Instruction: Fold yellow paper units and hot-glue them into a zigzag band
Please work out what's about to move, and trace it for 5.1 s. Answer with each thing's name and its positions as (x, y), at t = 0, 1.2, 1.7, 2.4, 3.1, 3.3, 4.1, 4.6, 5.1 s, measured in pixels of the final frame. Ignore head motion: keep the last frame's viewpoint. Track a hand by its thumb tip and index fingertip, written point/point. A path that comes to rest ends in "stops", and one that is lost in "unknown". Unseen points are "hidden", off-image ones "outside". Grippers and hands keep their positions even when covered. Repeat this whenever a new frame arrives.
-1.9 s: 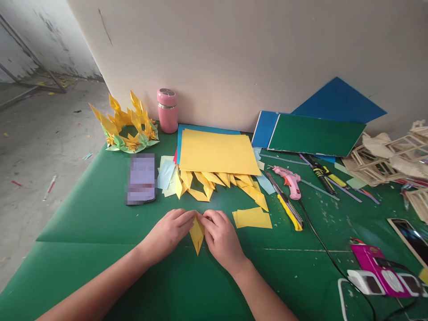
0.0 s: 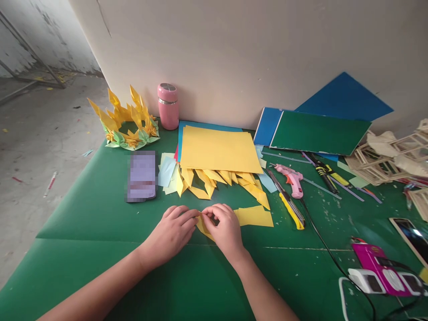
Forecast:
folded yellow paper unit: (204, 226) (203, 227) (204, 228) (207, 218) (208, 212) (207, 213) (207, 212) (206, 210) (203, 215)
right hand: (206, 212)/(203, 218) (205, 215)/(200, 221) (209, 219)/(202, 222) (205, 223)/(205, 213) (205, 223)/(201, 225) (205, 221)/(202, 225) (204, 221)/(202, 226) (204, 217)/(202, 223) (204, 216)/(203, 217)

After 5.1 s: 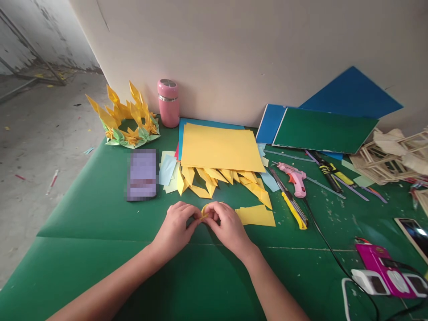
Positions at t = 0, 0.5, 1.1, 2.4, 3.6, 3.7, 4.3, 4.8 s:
folded yellow paper unit: (204, 214) (204, 213) (205, 212) (208, 212) (209, 219) (208, 221) stops
left hand: (198, 217)/(199, 221) (199, 218)/(200, 221) (200, 217)/(200, 222) (197, 229)/(204, 224) (197, 226)/(204, 224) (196, 227)/(204, 224) (192, 231)/(205, 222) (192, 232)/(200, 221)
right hand: (205, 215)/(204, 216) (208, 212)/(208, 214) (208, 212)/(200, 216) (213, 213)/(204, 206) (210, 214)/(206, 212) (209, 214)/(209, 218) (207, 215)/(206, 220) (207, 216)/(204, 222)

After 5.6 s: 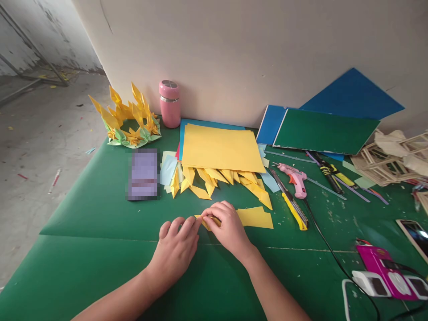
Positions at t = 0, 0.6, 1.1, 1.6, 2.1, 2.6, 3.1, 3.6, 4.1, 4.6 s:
left hand: (193, 232)/(202, 220) (193, 231)/(198, 219) (193, 230)/(199, 219) (192, 229)/(199, 219) (190, 231)/(200, 222) (189, 232)/(202, 220) (189, 231)/(201, 219) (189, 232)/(202, 221) (189, 232)/(202, 221) (201, 221)/(199, 227)
right hand: (205, 215)/(202, 219) (205, 215)/(201, 221) (205, 216)/(202, 224) (205, 216)/(201, 223) (211, 216)/(200, 219) (215, 213)/(209, 218) (214, 215)/(210, 221) (216, 219)/(213, 228) (230, 221)/(211, 220) (224, 223)/(210, 219)

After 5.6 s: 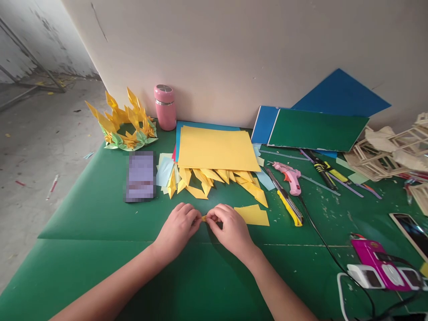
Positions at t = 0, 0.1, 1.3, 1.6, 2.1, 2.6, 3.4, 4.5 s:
right hand: (210, 216)/(208, 223) (210, 217)/(208, 223) (211, 216)/(208, 220) (220, 219)/(217, 224) (217, 218)/(214, 224) (216, 218)/(214, 214) (207, 226)/(204, 221) (200, 218)/(203, 226)

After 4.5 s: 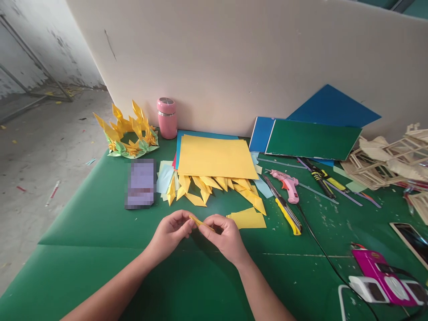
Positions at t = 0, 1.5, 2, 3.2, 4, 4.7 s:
folded yellow paper unit: (199, 223) (195, 229) (196, 229) (191, 229) (187, 229) (200, 223)
left hand: (199, 220)/(195, 224) (203, 224)/(194, 231) (204, 225)/(195, 234) (202, 229)/(196, 235) (191, 213)/(188, 210) (195, 222)/(188, 226)
right hand: (199, 226)/(202, 234) (197, 224)/(199, 224) (196, 227)/(200, 226) (196, 218)/(199, 227) (193, 223)/(196, 219) (206, 220)/(206, 223)

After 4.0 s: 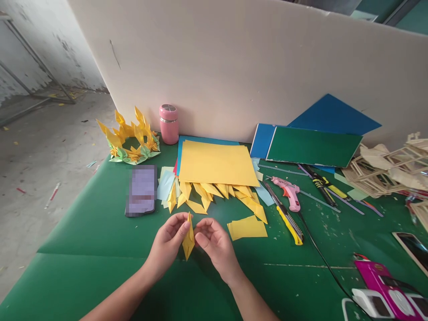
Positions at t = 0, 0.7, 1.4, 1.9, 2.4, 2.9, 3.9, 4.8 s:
folded yellow paper unit: (189, 238) (203, 233) (215, 208) (214, 205) stops
yellow paper strip: (249, 229) (249, 229) (249, 229) (249, 229) (233, 232) (200, 244) (192, 231) (196, 231)
yellow paper strip: (247, 220) (247, 220) (247, 220) (239, 223) (233, 226) (213, 234) (247, 228) (247, 228)
left hand: (193, 222)/(190, 218) (198, 232)/(190, 235) (140, 204)/(145, 196) (149, 209)/(153, 198) (197, 245)/(206, 235) (195, 242)/(203, 221) (197, 242)/(194, 229) (194, 231)/(194, 228)
right hand: (195, 233)/(198, 228) (209, 230)/(208, 233) (217, 217)/(210, 212) (227, 216)/(221, 212) (234, 229)/(228, 220) (210, 229)/(205, 232) (202, 231)/(201, 237) (202, 227)/(206, 223)

